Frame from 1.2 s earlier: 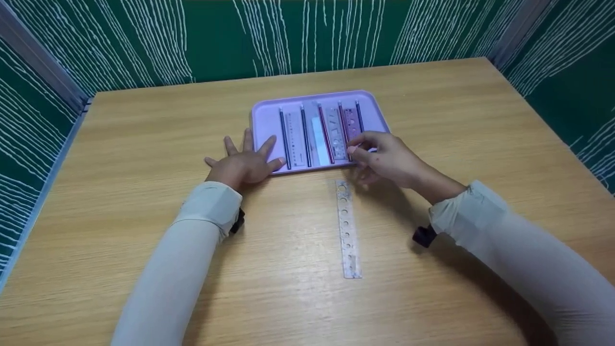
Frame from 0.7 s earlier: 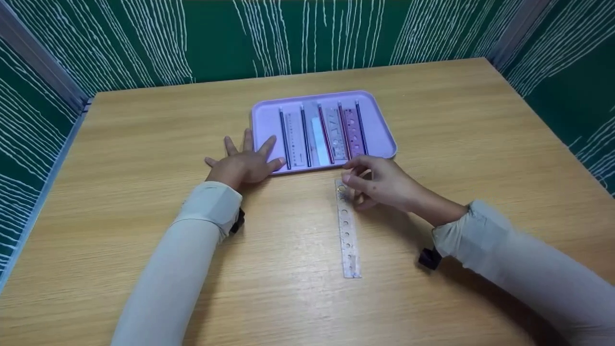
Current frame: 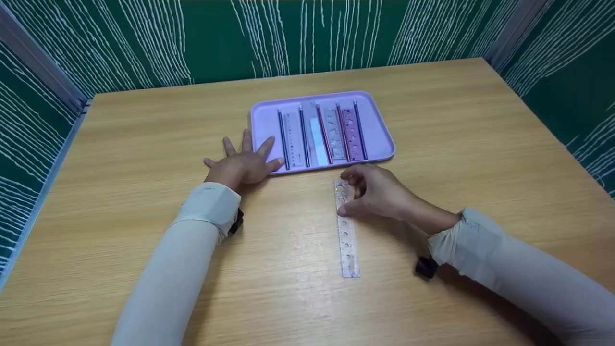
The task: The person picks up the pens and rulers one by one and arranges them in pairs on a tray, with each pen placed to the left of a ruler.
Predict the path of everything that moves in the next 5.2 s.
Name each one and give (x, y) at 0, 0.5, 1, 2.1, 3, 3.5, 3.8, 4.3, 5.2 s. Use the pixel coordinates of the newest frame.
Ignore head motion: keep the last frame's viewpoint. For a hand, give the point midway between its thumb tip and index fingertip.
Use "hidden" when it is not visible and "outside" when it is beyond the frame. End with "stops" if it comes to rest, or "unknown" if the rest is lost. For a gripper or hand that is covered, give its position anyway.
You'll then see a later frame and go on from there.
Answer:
clear stencil ruler with circular holes: (346, 227) (345, 225) (344, 225) (344, 225) (344, 223) (343, 224) (344, 224) (345, 211) (354, 196)
right hand: (353, 193) (355, 198) (353, 190) (357, 197) (357, 194) (359, 196) (360, 195) (363, 183) (367, 168)

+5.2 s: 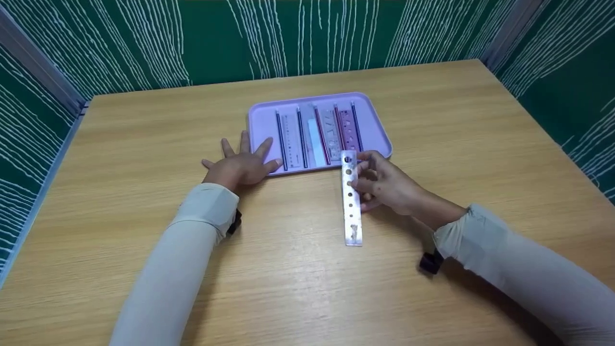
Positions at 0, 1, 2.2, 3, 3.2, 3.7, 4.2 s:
clear stencil ruler with circular holes: (352, 197) (355, 184) (369, 138) (372, 123) (369, 127) (367, 129) (364, 128)
right hand: (364, 169) (371, 161) (380, 120) (385, 112) (383, 115) (380, 121) (380, 127)

